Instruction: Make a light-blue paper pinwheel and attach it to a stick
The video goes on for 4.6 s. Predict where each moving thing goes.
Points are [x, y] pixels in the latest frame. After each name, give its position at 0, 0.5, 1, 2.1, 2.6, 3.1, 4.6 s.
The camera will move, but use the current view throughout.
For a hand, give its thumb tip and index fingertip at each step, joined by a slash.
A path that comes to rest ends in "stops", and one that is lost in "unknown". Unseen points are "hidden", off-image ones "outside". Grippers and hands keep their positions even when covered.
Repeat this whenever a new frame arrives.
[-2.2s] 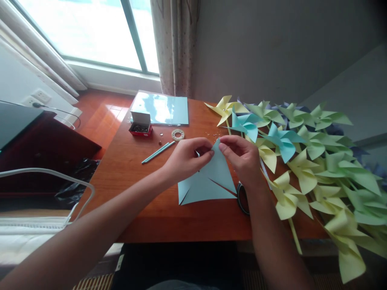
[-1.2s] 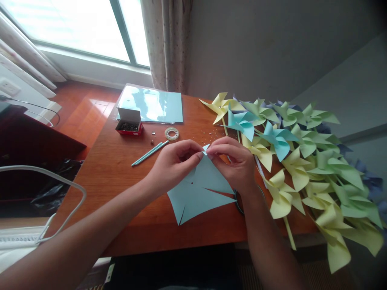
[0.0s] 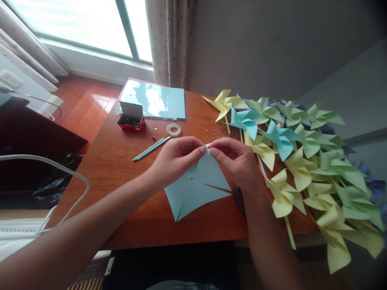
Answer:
left hand: [213, 152]/[208, 157] [212, 149]/[208, 155] [212, 153]/[208, 153] [209, 152]/[207, 156] [207, 151]/[205, 154] stops

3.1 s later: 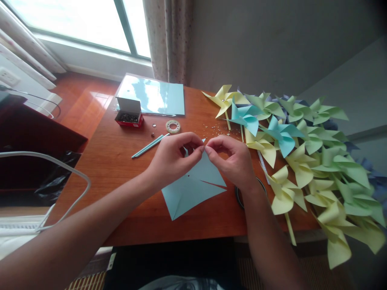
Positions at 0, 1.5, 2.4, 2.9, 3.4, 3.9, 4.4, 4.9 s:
light-blue paper square with diagonal cuts: [191, 177] [194, 176] [193, 174] [192, 171] [193, 169] [194, 172] [193, 174] [192, 176]
left hand: [204, 150]/[204, 153] [203, 148]/[203, 151] [202, 147]/[200, 150] [200, 144]/[199, 144] [201, 141]/[200, 143] [203, 144]/[204, 145] [207, 147]/[206, 151] [210, 151]/[206, 152]
right hand: [206, 150]/[206, 151] [208, 147]/[205, 147] [207, 147]/[205, 149] [205, 149]/[199, 145] [205, 149]/[198, 141] [213, 142]/[207, 142] [208, 146]/[207, 147] [208, 146]/[207, 148]

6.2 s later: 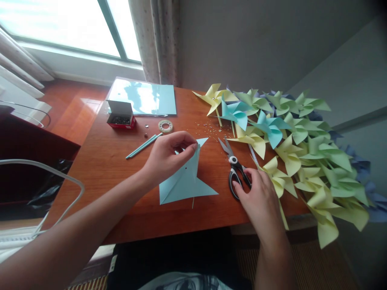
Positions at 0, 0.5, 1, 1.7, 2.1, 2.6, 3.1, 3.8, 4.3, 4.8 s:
light-blue paper square with diagonal cuts: [185, 172] [185, 173] [188, 177] [189, 181] [189, 181] [188, 182] [188, 181] [184, 175] [184, 170] [181, 175]
black-and-white handled scissors: [235, 168] [234, 164] [223, 170] [222, 171] [223, 170] [222, 170] [222, 170] [218, 161] [226, 139] [228, 157]
left hand: [197, 148]/[197, 152] [199, 149]/[199, 153] [202, 155]/[205, 156] [201, 160]/[208, 160] [202, 161]/[208, 161] [200, 161]/[208, 161] [200, 161]/[208, 161] [198, 153]/[204, 154] [199, 147]/[198, 151] [203, 153]/[197, 154]
right hand: [236, 180]/[242, 172] [233, 180]/[242, 169] [219, 187]/[225, 162] [218, 186]/[225, 161] [218, 185]/[225, 160] [219, 183]/[225, 160] [219, 183]/[224, 161] [215, 174]/[221, 154] [232, 138]/[217, 145] [229, 171]/[232, 157]

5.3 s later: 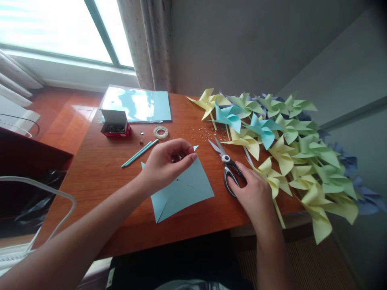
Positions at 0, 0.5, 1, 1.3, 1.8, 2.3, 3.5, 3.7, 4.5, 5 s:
black-and-white handled scissors: [228, 164] [227, 164] [237, 173] stops
left hand: [199, 157]/[193, 159] [201, 158]/[193, 160] [198, 155]/[193, 154] [195, 154]/[194, 152] [199, 153]/[193, 156] [189, 144]/[189, 150] [189, 161]/[186, 161] [192, 166]/[190, 167] [197, 158]/[197, 160] [199, 161]/[200, 163]
right hand: [230, 175]/[235, 163] [232, 176]/[233, 166] [202, 163]/[199, 159] [193, 156]/[194, 158] [194, 160]/[194, 162] [195, 161]/[195, 162] [218, 146]/[217, 143] [197, 158]/[197, 153] [201, 155]/[201, 153] [199, 158]/[197, 158]

